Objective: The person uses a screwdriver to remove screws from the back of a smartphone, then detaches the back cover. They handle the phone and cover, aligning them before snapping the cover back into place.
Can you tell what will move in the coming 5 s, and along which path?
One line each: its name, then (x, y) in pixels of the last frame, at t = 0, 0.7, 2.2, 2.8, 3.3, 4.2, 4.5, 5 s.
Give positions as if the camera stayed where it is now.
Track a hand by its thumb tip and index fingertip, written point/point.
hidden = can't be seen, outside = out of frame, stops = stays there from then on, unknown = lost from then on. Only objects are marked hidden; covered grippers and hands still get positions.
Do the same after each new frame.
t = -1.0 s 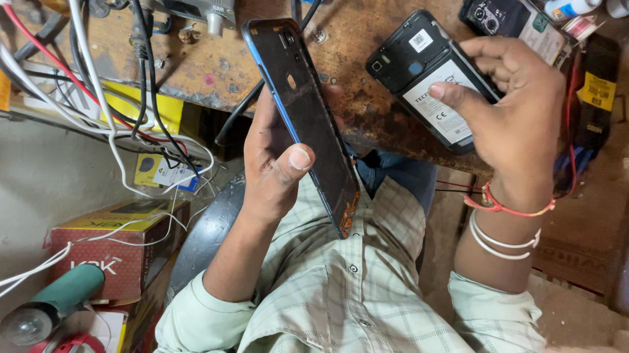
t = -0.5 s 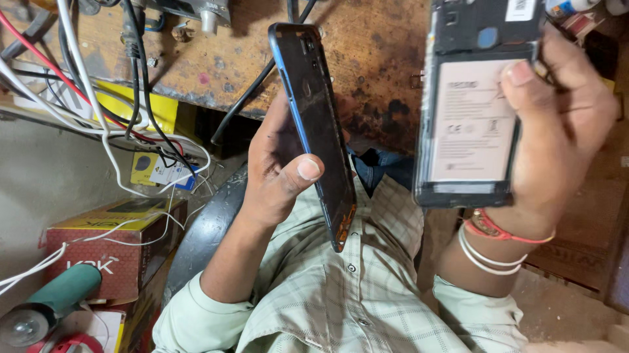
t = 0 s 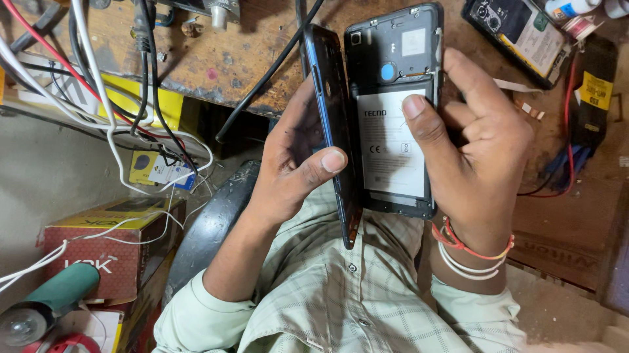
blue phone back cover: (332, 132) (347, 142) (391, 153) (360, 132) (286, 120) (308, 126) (441, 164) (425, 182)
black Tecno smartphone body: (393, 111) (361, 141) (400, 166) (320, 142) (270, 132) (290, 138) (440, 171) (424, 193)
left hand: (340, 159)/(324, 79) (359, 170)/(329, 74) (383, 192)/(375, 144) (306, 144)/(284, 94) (230, 131)/(220, 97) (269, 143)/(239, 98) (364, 174)/(343, 139) (399, 189)/(404, 163)
right hand: (411, 101)/(435, 49) (363, 146)/(378, 93) (435, 171)/(453, 150) (362, 200)/(387, 179) (350, 204)/(371, 186) (334, 204)/(351, 186) (488, 185)/(531, 160) (445, 197)/(475, 166)

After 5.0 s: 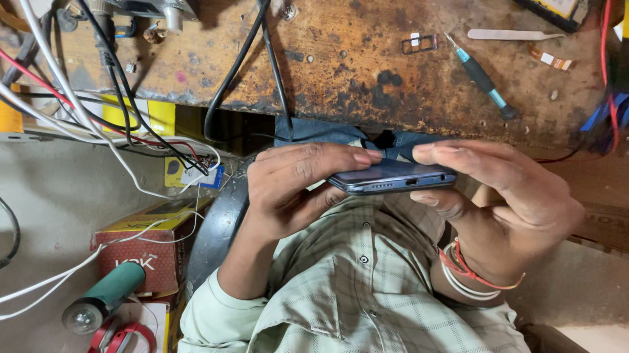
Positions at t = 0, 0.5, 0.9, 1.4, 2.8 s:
blue phone back cover: (388, 174) (376, 176) (352, 180) (332, 178) (348, 184)
black Tecno smartphone body: (388, 186) (378, 188) (352, 185) (332, 184) (348, 190)
left hand: (361, 185)/(360, 157) (352, 187)/(351, 160) (361, 200)/(354, 147) (314, 199)/(314, 161) (333, 212)/(331, 184)
right hand: (418, 187)/(444, 148) (421, 192)/(444, 162) (388, 190)/(405, 164) (377, 190)/(394, 156) (369, 191)/(381, 166)

